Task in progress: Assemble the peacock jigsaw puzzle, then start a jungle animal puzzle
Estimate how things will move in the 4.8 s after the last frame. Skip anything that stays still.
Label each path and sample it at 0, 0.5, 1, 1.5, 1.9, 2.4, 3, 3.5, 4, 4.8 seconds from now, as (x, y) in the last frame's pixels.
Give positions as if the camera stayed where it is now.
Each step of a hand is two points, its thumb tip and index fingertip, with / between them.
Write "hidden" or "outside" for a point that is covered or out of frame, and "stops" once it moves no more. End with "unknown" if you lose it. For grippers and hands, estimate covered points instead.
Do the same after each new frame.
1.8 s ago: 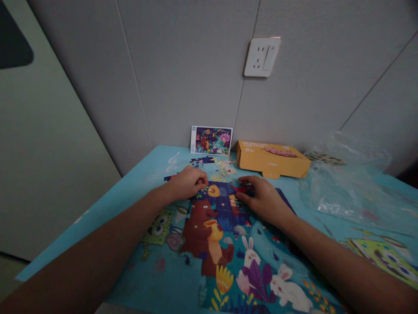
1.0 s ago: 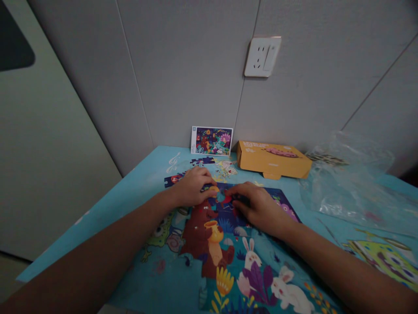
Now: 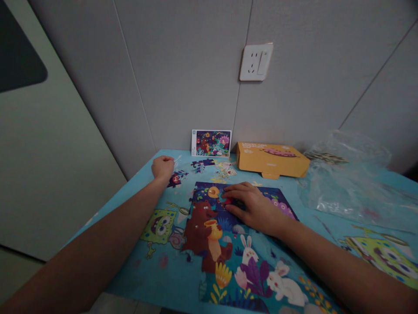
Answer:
light blue leaf-pattern corner piece: (199, 167) (197, 167) (188, 175) (191, 178) (195, 181) (196, 214) (187, 274) (187, 278) (181, 168) (208, 195)
right hand: (227, 206)/(222, 199) (228, 206)/(222, 199) (228, 206)/(222, 199) (228, 206)/(222, 199) (224, 229)/(214, 214) outside/(204, 276) (223, 248)/(215, 249) (223, 247)/(214, 248) (222, 237)/(216, 243) (224, 224)/(214, 221)

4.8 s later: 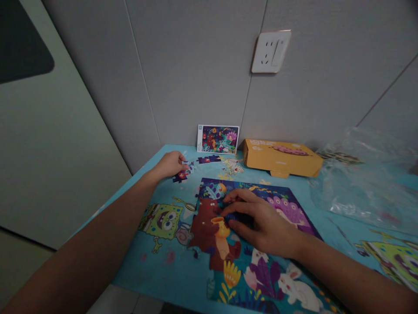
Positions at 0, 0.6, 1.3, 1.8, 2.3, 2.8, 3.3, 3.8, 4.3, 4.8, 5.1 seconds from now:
partly assembled animal jigsaw puzzle: (253, 242) (253, 242) (253, 242) (253, 242) (253, 242) (253, 242) (253, 242) (255, 239) (259, 234) (262, 225) (262, 226)
light blue leaf-pattern corner piece: (212, 191) (212, 191) (212, 191) (212, 191) (212, 191) (212, 191) (215, 185) (215, 185) (208, 181) stops
teal leaf-pattern edge piece: (187, 167) (232, 185) (201, 262) (200, 277) (197, 276) (210, 260) stops
left hand: (190, 167)/(185, 163) (233, 197)/(228, 177) (203, 261)/(204, 242) (206, 269)/(194, 251) (209, 265)/(189, 245) (218, 239)/(201, 228) (220, 196)/(220, 186) (216, 194)/(214, 183) (210, 186)/(207, 177) (210, 181)/(205, 173) (213, 183)/(209, 175)
right hand: (232, 222)/(222, 218) (238, 192)/(244, 209) (231, 235)/(230, 240) (232, 235)/(228, 239) (232, 235)/(227, 240) (233, 249)/(225, 245) outside/(213, 268) (238, 305)/(214, 269) (245, 301)/(224, 260) (247, 197)/(244, 183) (255, 194)/(256, 181)

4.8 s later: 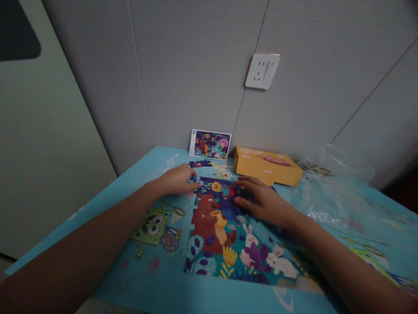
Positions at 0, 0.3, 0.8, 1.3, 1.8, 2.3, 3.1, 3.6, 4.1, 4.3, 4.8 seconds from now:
partly assembled animal jigsaw puzzle: (247, 230) (246, 232) (243, 238) stops
light blue leaf-pattern corner piece: (195, 181) (198, 183) (207, 186) (221, 198) (215, 203) stops
red and teal puzzle piece: hidden hidden hidden hidden hidden (196, 161) (195, 189) (193, 184) (191, 179) stops
dark piece with red animal face: (170, 179) (170, 179) (170, 179) (170, 179) (170, 179) (170, 179) (170, 179) (170, 179) (170, 179) (170, 180) (188, 184)
left hand: (199, 185)/(195, 178) (203, 188)/(199, 179) (207, 193)/(212, 181) (219, 204)/(225, 190) (217, 202)/(220, 186) (196, 166)/(195, 162) (194, 194)/(183, 194) (193, 196)/(192, 181) (185, 168)/(180, 166) (178, 174)/(167, 168) (191, 182)/(190, 179)
right hand: (235, 203)/(232, 189) (242, 200)/(243, 188) (231, 203)/(229, 191) (236, 201)/(240, 195) (241, 187)/(234, 178) (222, 214)/(215, 206) (225, 208)/(218, 209) stops

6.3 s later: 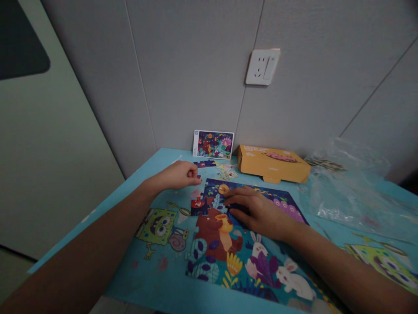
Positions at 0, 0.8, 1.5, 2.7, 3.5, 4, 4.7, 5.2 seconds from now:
dark piece with red animal face: (199, 204) (200, 203) (194, 195) (191, 208) stops
purple puzzle piece with pink spot: (201, 164) (201, 164) (201, 164) (201, 164) (201, 164) (201, 164) (199, 168) (200, 187)
left hand: (201, 187)/(192, 184) (200, 217)/(194, 202) (200, 195)/(199, 189) (197, 213)/(191, 200) (213, 179)/(199, 188) (189, 157)/(186, 163) (199, 172)/(196, 171) (202, 181)/(205, 175)

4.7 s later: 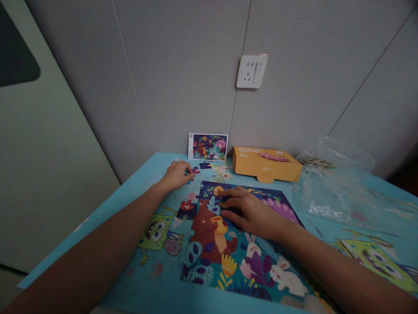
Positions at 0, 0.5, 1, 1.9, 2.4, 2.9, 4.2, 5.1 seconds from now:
light blue leaf-pattern corner piece: (214, 205) (214, 205) (214, 205) (214, 205) (214, 205) (214, 205) (194, 181) (193, 190)
purple puzzle piece with pink spot: (194, 171) (195, 190) (191, 190) (194, 191) (193, 193) stops
left hand: (195, 175)/(192, 174) (197, 184)/(200, 178) (192, 183)/(201, 183) (197, 195)/(201, 193) (198, 193)/(204, 179) (205, 205)/(210, 184) (197, 180)/(199, 176) (199, 193)/(199, 189)
right hand: (223, 213)/(219, 211) (225, 212)/(219, 210) (225, 212)/(220, 209) (225, 212)/(219, 208) (225, 212)/(219, 208) (221, 217)/(216, 202) (225, 213)/(216, 194) (225, 213)/(216, 196)

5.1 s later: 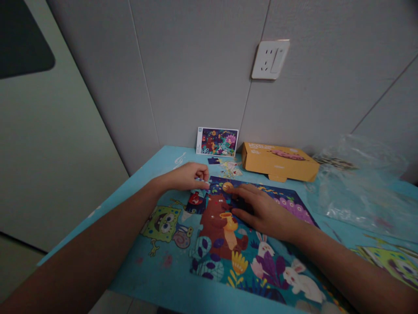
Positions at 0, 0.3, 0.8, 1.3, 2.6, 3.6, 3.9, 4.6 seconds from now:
light blue leaf-pattern corner piece: (202, 184) (199, 186) (204, 196) (188, 235) (184, 253) stops
left hand: (209, 188)/(208, 184) (206, 182)/(209, 184) (204, 197)/(210, 188) (190, 232)/(196, 220) (179, 250)/(187, 223) (185, 255)/(176, 229) (199, 190)/(189, 186) (195, 176)/(191, 166)
right hand: (235, 210)/(226, 192) (235, 210)/(226, 193) (235, 209)/(227, 196) (234, 209)/(227, 200) (234, 209)/(226, 202) stops

